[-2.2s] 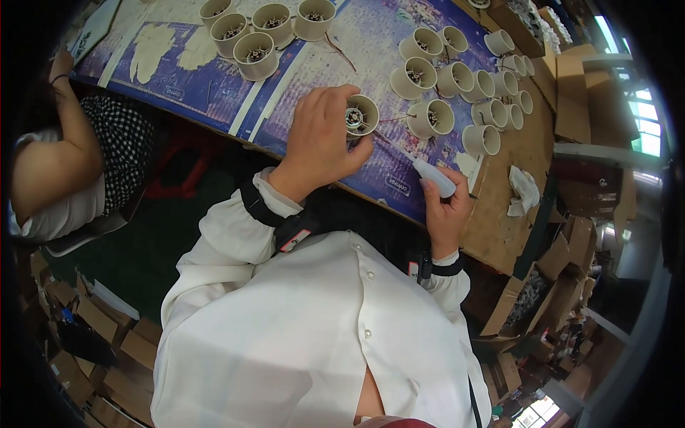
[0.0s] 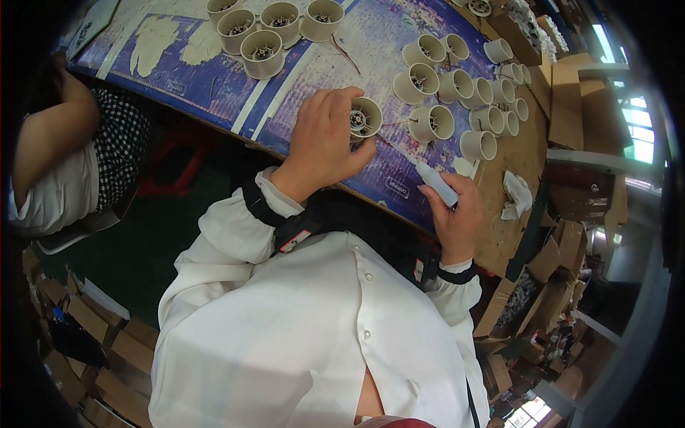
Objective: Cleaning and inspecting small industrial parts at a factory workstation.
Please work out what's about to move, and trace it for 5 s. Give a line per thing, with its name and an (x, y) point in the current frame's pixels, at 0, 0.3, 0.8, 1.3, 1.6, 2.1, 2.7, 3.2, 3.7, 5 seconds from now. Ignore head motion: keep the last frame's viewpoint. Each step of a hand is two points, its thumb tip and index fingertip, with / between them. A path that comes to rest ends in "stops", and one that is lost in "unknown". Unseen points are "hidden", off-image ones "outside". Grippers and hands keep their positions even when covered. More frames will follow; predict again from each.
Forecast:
cream cylindrical housing with wires: (364, 118) (364, 118) (364, 118) (365, 119) (365, 119) (368, 123) (368, 123) (364, 119) (299, 49) (287, 36)
small white squeeze bottle with nozzle: (438, 185) (437, 184) (436, 183) (434, 184) (433, 184) (446, 193) (460, 190) (474, 178) (490, 187) (488, 178)

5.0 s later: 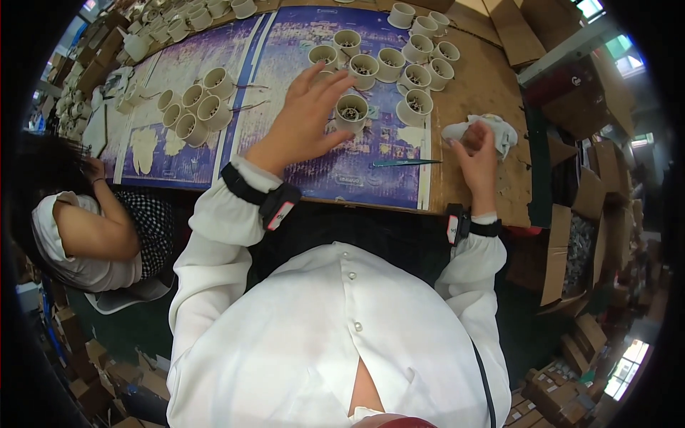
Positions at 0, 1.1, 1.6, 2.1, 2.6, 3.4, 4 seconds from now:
cream cylindrical housing with wires: (351, 112) (322, 140) (309, 133) (305, 129) (312, 130) (302, 125) (299, 129)
left hand: (346, 126)/(356, 81) (314, 157)/(326, 114) (315, 133)/(301, 115) (302, 110)/(314, 109) (302, 105)/(322, 115) (302, 119)/(310, 107) (316, 151)/(296, 105)
right hand: (455, 137)/(471, 125) (348, 147)/(338, 110) (336, 145)/(327, 122) (327, 133)/(323, 116) (326, 112)/(325, 108) (335, 131)/(334, 124) (328, 163)/(325, 140)

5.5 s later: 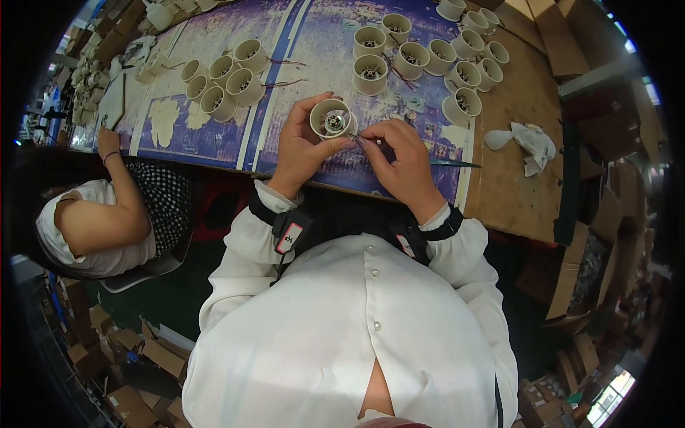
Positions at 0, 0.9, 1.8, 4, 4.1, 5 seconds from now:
cream cylindrical housing with wires: (333, 120) (339, 123) (341, 129) (345, 135) (346, 135) (345, 128)
dark teal tweezers: (447, 163) (447, 163) (447, 163) (439, 163) (440, 162) (427, 144)
left hand: (349, 144)/(328, 95) (356, 147)/(335, 104) (361, 155)/(338, 108) (356, 142)/(349, 115) (357, 142)/(350, 115) (356, 139)/(345, 108)
right hand: (367, 144)/(368, 136) (373, 146)/(375, 137) (370, 143)/(369, 137) (435, 166)/(430, 150) (446, 170)/(440, 154) (443, 146)/(429, 133)

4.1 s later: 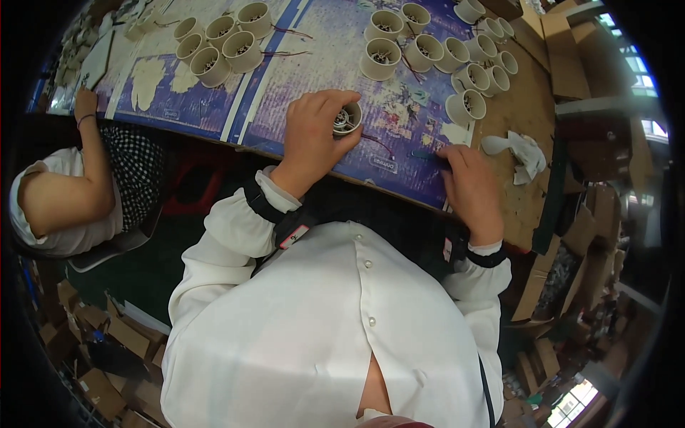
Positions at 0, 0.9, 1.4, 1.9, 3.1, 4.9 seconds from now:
dark teal tweezers: (435, 158) (421, 139) (431, 93) (382, 96) (382, 97) (380, 103)
right hand: (441, 167)/(439, 151) (442, 143)/(430, 128) (401, 103)/(402, 93) (362, 106)/(364, 99) stops

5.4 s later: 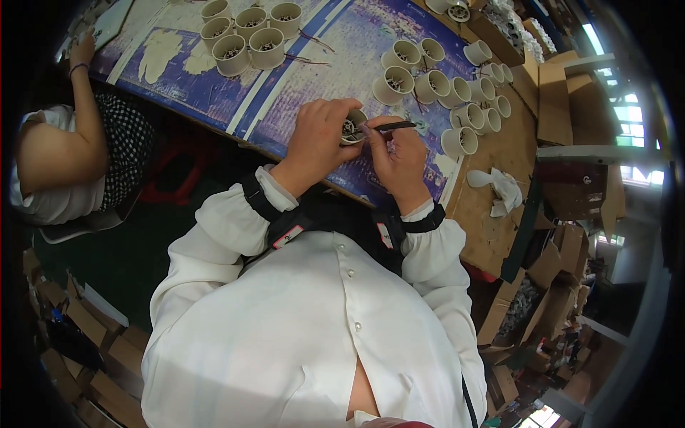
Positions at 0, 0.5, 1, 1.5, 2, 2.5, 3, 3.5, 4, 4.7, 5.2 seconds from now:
cream cylindrical housing with wires: (352, 126) (351, 125) (351, 132) (333, 104) (328, 103) (329, 104) (336, 112) (330, 100) (327, 101) stops
small white squeeze bottle with nozzle: (478, 179) (478, 179) (478, 179) (478, 179) (478, 179) (478, 179) (478, 179) (478, 179) (477, 170) (417, 185) (408, 181)
dark teal tweezers: (386, 127) (385, 125) (384, 131) (404, 144) (392, 149) (393, 149) (400, 158) (399, 148) stops
left hand: (356, 143)/(358, 105) (355, 143)/(357, 104) (358, 148)/(357, 112) (343, 117)/(336, 83) (340, 120)/(333, 85) (340, 120)/(334, 85) (347, 130)/(340, 95) (344, 113)/(335, 82) (341, 114)/(331, 83) (346, 120)/(334, 85) (346, 125)/(335, 86)
right hand: (366, 130)/(369, 126) (368, 128)/(369, 123) (376, 136)/(376, 130) (415, 158)/(417, 148) (410, 164)/(411, 151) (411, 163)/(412, 152) (417, 178)/(421, 169) (472, 190)/(490, 189) (468, 170)/(483, 166) (408, 187)/(418, 171) (400, 183)/(409, 167)

